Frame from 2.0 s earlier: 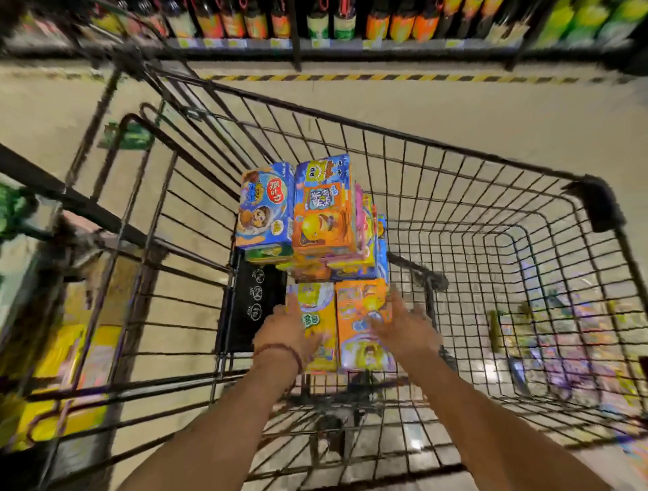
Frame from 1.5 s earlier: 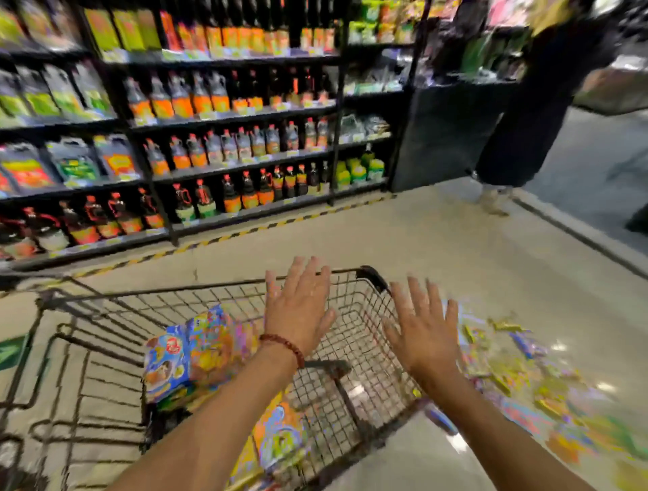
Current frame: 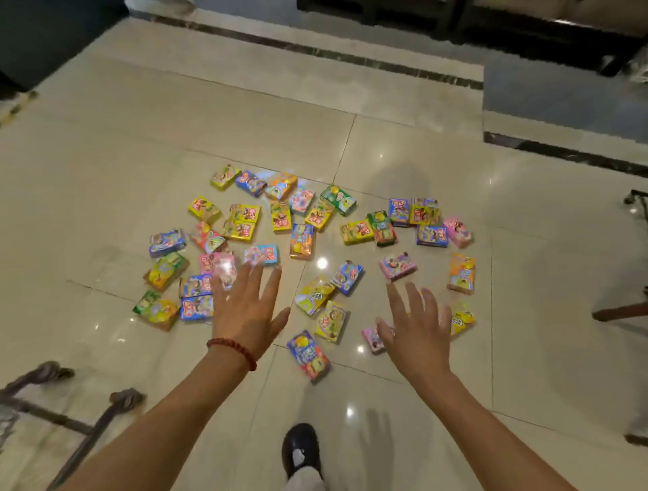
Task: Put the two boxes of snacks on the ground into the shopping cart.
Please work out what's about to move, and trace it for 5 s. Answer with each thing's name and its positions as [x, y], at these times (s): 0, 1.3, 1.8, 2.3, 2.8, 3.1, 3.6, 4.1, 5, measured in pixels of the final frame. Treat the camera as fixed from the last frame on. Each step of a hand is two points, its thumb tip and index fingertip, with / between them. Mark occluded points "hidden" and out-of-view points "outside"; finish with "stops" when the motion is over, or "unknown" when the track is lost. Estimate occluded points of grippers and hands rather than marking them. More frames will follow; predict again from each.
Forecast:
blue and red SpongeBob snack box: [309, 355] [307, 354] [313, 349] [318, 348] [287, 337] [211, 327] hidden hidden hidden
yellow mushroom biscuit box: [331, 321] [325, 320] [328, 317] [337, 322] [328, 309] [301, 274] outside hidden hidden
left hand: [282, 315]/[271, 273] [320, 352]/[289, 341] [323, 353]/[298, 335] [327, 352]/[304, 334] [301, 346]/[262, 319] [245, 335]/[166, 306] unknown
right hand: [381, 318]/[393, 289] [320, 331]/[335, 313] [325, 326]/[336, 317] [335, 330]/[343, 314] [331, 323]/[340, 294] [308, 299]/[317, 251] outside unknown

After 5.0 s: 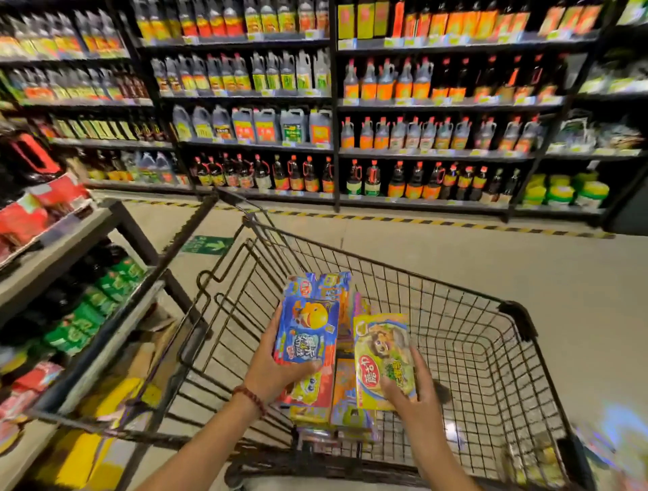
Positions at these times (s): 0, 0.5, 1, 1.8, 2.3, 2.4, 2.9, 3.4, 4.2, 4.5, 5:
blue and red SpongeBob snack box: [307, 349] [306, 355] [311, 368] [304, 378] stops
yellow mushroom biscuit box: [384, 361] [358, 352] [348, 361] [352, 383] stops
left hand: [327, 367]/[292, 310] [319, 373]/[293, 335] [318, 387]/[305, 348] [379, 347]/[381, 314] outside outside outside outside outside outside/[556, 479] outside
right hand: [383, 378]/[408, 344] [358, 370]/[379, 348] [350, 381]/[372, 353] [448, 346]/[467, 331] unknown

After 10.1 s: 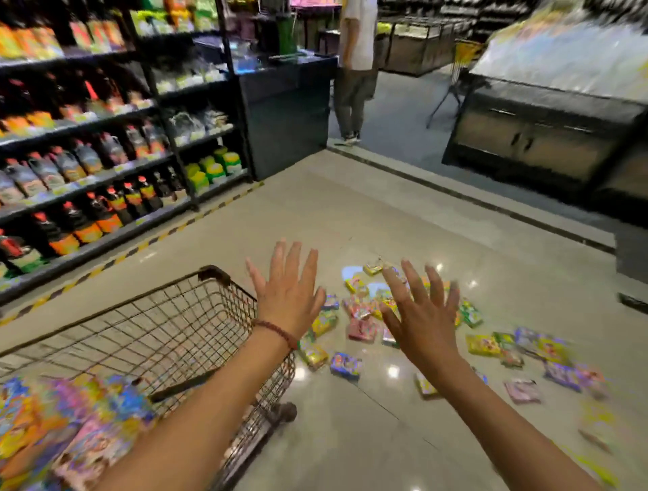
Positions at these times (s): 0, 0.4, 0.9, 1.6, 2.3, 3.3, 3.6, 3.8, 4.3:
green and yellow SpongeBob snack box: [313, 354] [313, 354] [313, 354] [313, 354] [313, 346] [334, 296] [343, 248] [347, 220] [315, 163]
blue mushroom biscuit box: [345, 365] [345, 365] [345, 365] [345, 365] [343, 365] [368, 293] [374, 245] [379, 211] [344, 147]
left hand: [316, 298]/[307, 259] [361, 260]/[352, 230] [339, 260]/[331, 242] [332, 327]/[317, 329] [329, 355]/[299, 348] [349, 307]/[318, 292] [361, 264]/[326, 245] [363, 240]/[327, 217] [327, 194]/[272, 166]
right hand: [386, 303]/[391, 269] [413, 276]/[415, 249] [385, 252]/[387, 236] [359, 342]/[359, 326] [344, 373]/[342, 356] [365, 298]/[372, 282] [373, 251]/[381, 234] [375, 220]/[383, 201] [330, 164]/[341, 134]

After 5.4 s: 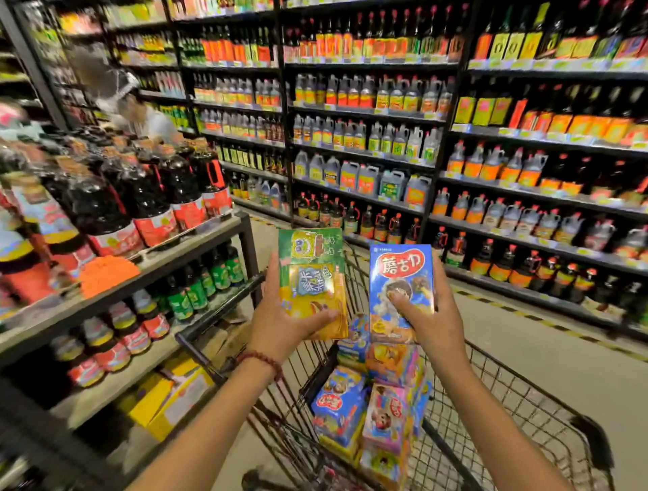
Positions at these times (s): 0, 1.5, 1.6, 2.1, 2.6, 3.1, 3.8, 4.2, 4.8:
green and yellow SpongeBob snack box: [313, 283] [345, 378] [346, 379] [343, 373] [342, 370] hidden hidden hidden hidden
blue mushroom biscuit box: [401, 293] [382, 376] [381, 373] [377, 376] [381, 373] hidden hidden hidden hidden
left hand: [342, 316]/[276, 247] [345, 411]/[339, 364] [346, 406]/[338, 365] [343, 390]/[335, 364] [476, 335]/[490, 311] outside unknown
right hand: [395, 291]/[432, 252] [379, 402]/[404, 383] [380, 396]/[406, 379] [379, 398]/[406, 384] [508, 383]/[537, 359] unknown

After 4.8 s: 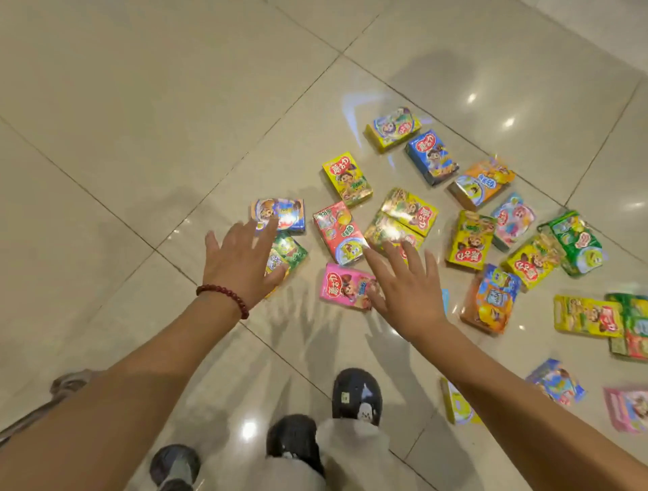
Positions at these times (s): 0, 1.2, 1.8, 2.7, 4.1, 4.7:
green and yellow SpongeBob snack box: [286, 256] [289, 280] [255, 251] hidden hidden hidden
bright pink mushroom biscuit box: [348, 286] [343, 289] [388, 257] hidden hidden hidden
left hand: [285, 261]/[272, 215] [296, 298]/[276, 254] [285, 290]/[192, 203] unknown
right hand: [370, 297]/[371, 255] [339, 291]/[341, 260] [375, 259]/[413, 176] unknown

